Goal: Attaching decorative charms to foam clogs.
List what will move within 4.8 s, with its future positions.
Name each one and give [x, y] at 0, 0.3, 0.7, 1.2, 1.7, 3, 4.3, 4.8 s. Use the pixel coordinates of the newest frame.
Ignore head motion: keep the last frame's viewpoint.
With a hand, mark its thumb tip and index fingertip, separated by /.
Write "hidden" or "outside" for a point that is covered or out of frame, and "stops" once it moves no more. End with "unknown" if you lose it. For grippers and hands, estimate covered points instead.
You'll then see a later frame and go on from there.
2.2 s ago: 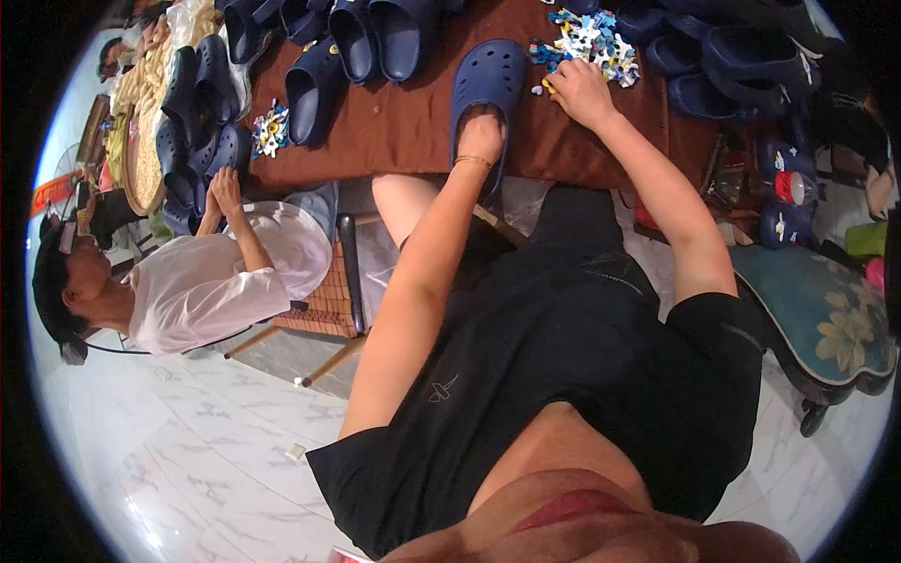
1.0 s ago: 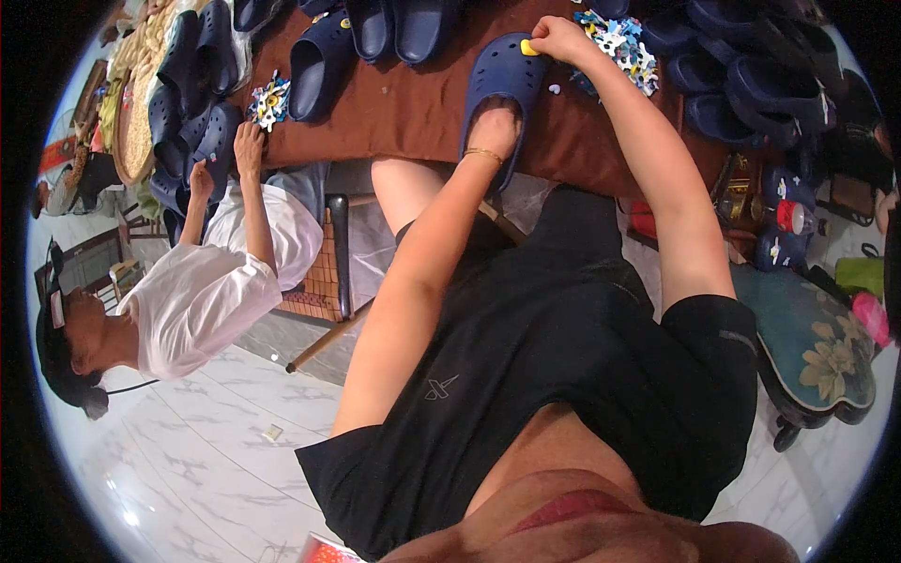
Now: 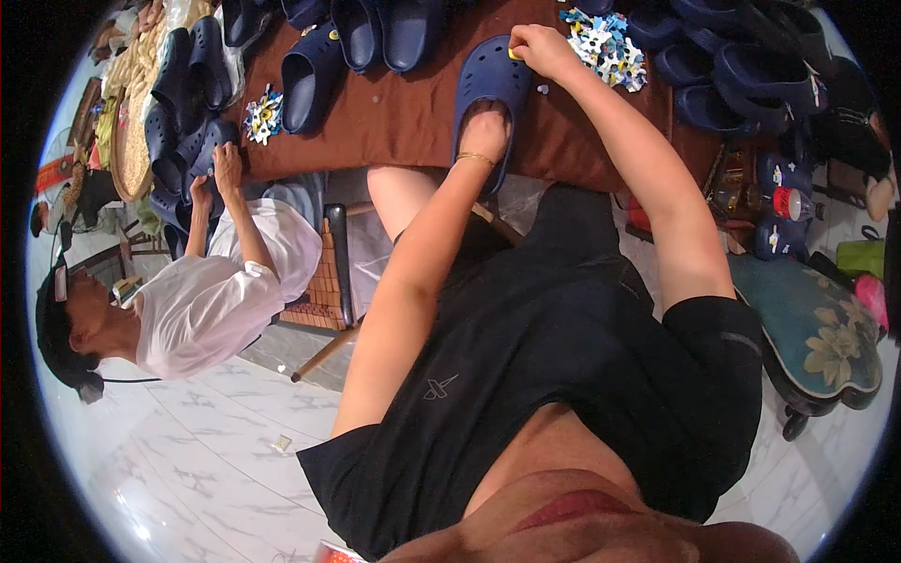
round yellow charm: hidden [608, 96] [608, 96] [608, 96] hidden [510, 83] [518, 81] [527, 81]
round yellow charm: hidden hidden hidden hidden hidden hidden [556, 54] [469, 82]
right hand: [517, 48]/[518, 43] [515, 45]/[516, 39] [529, 49]/[528, 43] [507, 52]/[506, 47] [593, 90]/[595, 87] [510, 83]/[520, 83] [559, 65]/[559, 50] [475, 80]/[468, 75]

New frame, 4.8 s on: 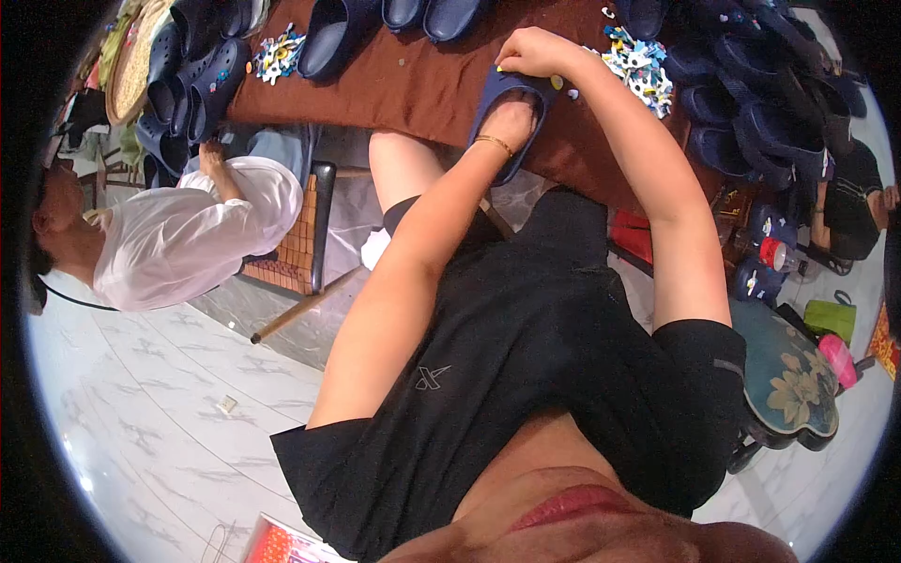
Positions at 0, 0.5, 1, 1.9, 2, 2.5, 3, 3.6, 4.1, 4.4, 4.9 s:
yellow heart charm: [554, 50] [556, 50] [557, 50] hidden hidden hidden [551, 51] [553, 50] [556, 51] [555, 51] [533, 45]
right hand: [507, 68]/[500, 62] [505, 75]/[502, 65] [545, 39]/[542, 33] [499, 63]/[508, 49] [496, 65]/[504, 53] [508, 72]/[505, 63] [589, 41]/[586, 36] [654, 89]/[653, 82] [559, 52]/[561, 39] [553, 54]/[555, 48] [536, 37]/[542, 24]

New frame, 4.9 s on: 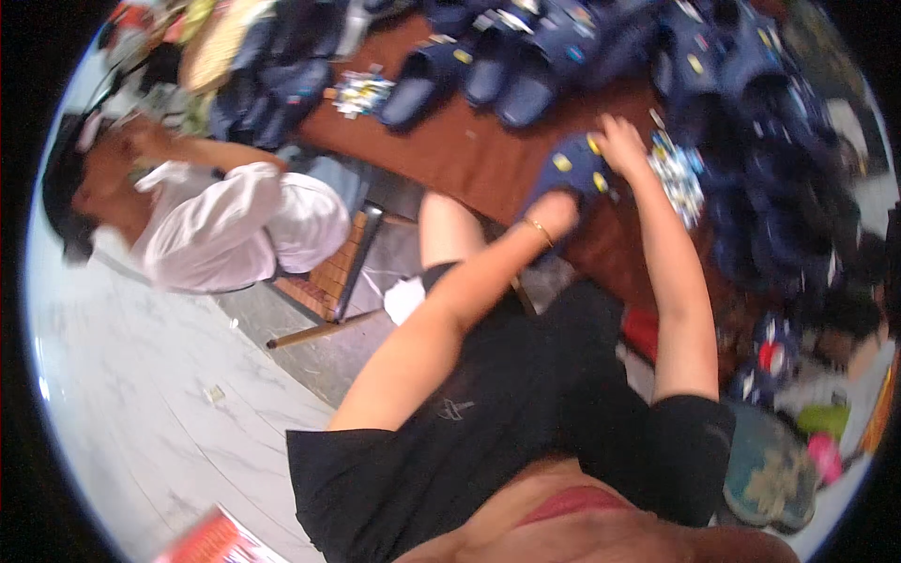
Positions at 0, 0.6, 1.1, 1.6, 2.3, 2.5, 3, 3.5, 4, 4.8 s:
navy foam clog: [570, 176] [575, 182] [574, 180] [578, 181] [680, 125] [740, 103] [705, 90] stops
yellow heart charm: [594, 145] [600, 147] [599, 145] [599, 147] [708, 80] hidden hidden hidden hidden hidden
round yellow charm: [600, 182] [608, 184] [606, 181] [605, 181] [688, 115] hidden hidden hidden [703, 71] [703, 71]
round yellow charm: [562, 162] [571, 165] [569, 163] [568, 165] [661, 103] hidden hidden hidden hidden hidden
navy foam clog: [546, 70] [546, 70] [546, 70] [546, 70] [546, 70] [546, 70] [558, 64] [546, 64] [542, 138] [578, 161]
navy clog with white charms: [494, 59] [494, 59] [494, 59] [494, 59] [494, 59] [494, 59] [494, 59] [502, 36] [501, 99] [499, 124]
blue flower charm: [576, 55] [576, 55] [576, 55] [576, 55] [576, 55] [576, 55] [582, 58] [568, 55] [565, 132] [606, 175]
white figure charm: hidden [519, 25] [519, 25] [519, 25] [519, 25] [519, 25] [519, 25] [510, 21] [523, 84] [527, 114]
left hand: [578, 213]/[575, 212] [586, 213]/[587, 204] [582, 212]/[583, 205] [583, 211]/[580, 202] [638, 216]/[652, 187] [633, 238]/[650, 211] [530, 125]/[519, 99] [525, 62]/[505, 50] [516, 116]/[501, 110] [578, 190]/[576, 185]
right hand: [599, 138]/[606, 126] [605, 146]/[604, 128] [608, 145]/[607, 140] [628, 194]/[628, 184] [631, 224]/[653, 201] [739, 141]/[743, 141] [627, 212]/[625, 211] [609, 243]/[609, 242] [603, 221]/[605, 212] [631, 154]/[633, 144]

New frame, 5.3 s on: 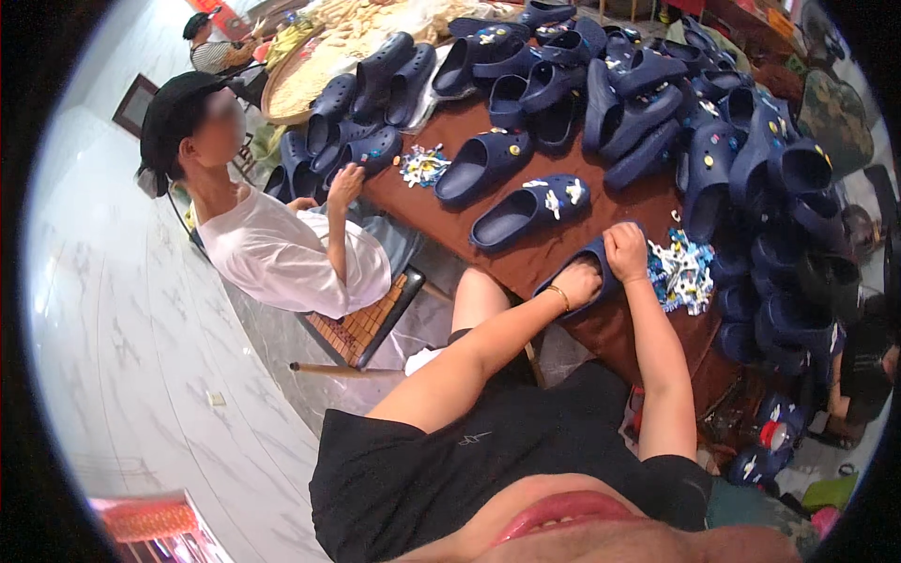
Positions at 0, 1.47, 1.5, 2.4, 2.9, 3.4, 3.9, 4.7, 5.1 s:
right hand: [609, 235]/[611, 237] [606, 222]/[615, 229] [605, 221]/[615, 228] [610, 223]/[619, 232] [617, 220]/[624, 232] [629, 227]/[632, 226] [635, 232]/[644, 238] [636, 235]/[644, 243] [633, 246]/[640, 249]

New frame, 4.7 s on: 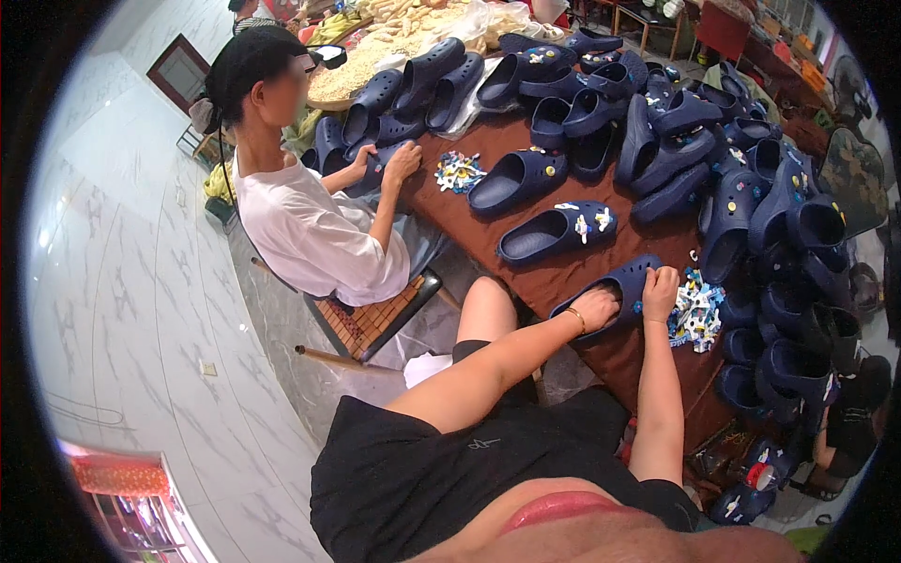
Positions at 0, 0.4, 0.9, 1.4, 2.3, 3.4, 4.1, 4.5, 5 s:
navy foam clog: [615, 293] [615, 290] [614, 292] [615, 293] [602, 287] [620, 287] [607, 285] [566, 239] [564, 249]
navy clog with white charms: [556, 232] [556, 232] [556, 232] [556, 232] [556, 232] [556, 232] [562, 217] [624, 263] [602, 306]
blue flower charm: [636, 307] hidden hidden hidden hidden [677, 252] stops
white figure charm: [581, 228] [581, 228] [581, 228] [581, 228] [581, 228] [581, 228] [577, 212] [634, 256] [628, 316]
left hand: [614, 318]/[611, 314] [613, 318]/[609, 315] [607, 320]/[604, 317] [603, 318]/[602, 316] [601, 304]/[597, 305] [593, 308]/[604, 305] [568, 228]/[553, 226] [605, 273]/[589, 273] [605, 329]/[606, 326]
right hand: [652, 271]/[660, 280] [648, 281]/[654, 284] [643, 280]/[650, 290] [638, 295]/[642, 298] [640, 292]/[643, 302] [621, 336]/[627, 334] [596, 306]/[638, 292] [617, 275]/[615, 269] [641, 281]/[641, 276]

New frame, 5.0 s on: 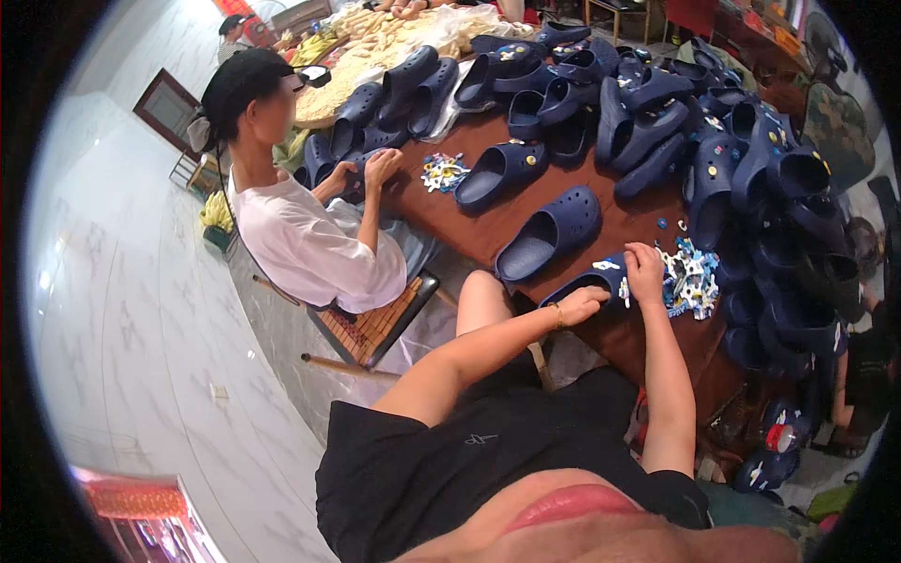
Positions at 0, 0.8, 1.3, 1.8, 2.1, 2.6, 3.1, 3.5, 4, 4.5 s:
navy clog with white charms: [597, 284] [587, 268] [593, 265] [590, 264] [591, 265] [593, 262] [596, 260] [594, 262] [600, 255] [588, 266]
left hand: [602, 307]/[604, 304] [596, 280]/[594, 274] [595, 277]/[588, 276] [594, 278]/[589, 278] [597, 278]/[593, 278] [598, 278]/[594, 275] [598, 279]/[593, 275] [598, 279]/[594, 275] [598, 275]/[589, 273] [592, 280]/[588, 274]
right hand: [632, 255]/[632, 251] [590, 239]/[593, 239] [585, 245]/[589, 242] [573, 243]/[583, 243] [580, 235]/[589, 240] [609, 249]/[611, 253] [613, 247]/[619, 256] [620, 244]/[626, 250] [617, 250]/[625, 264] [603, 258]/[625, 281]

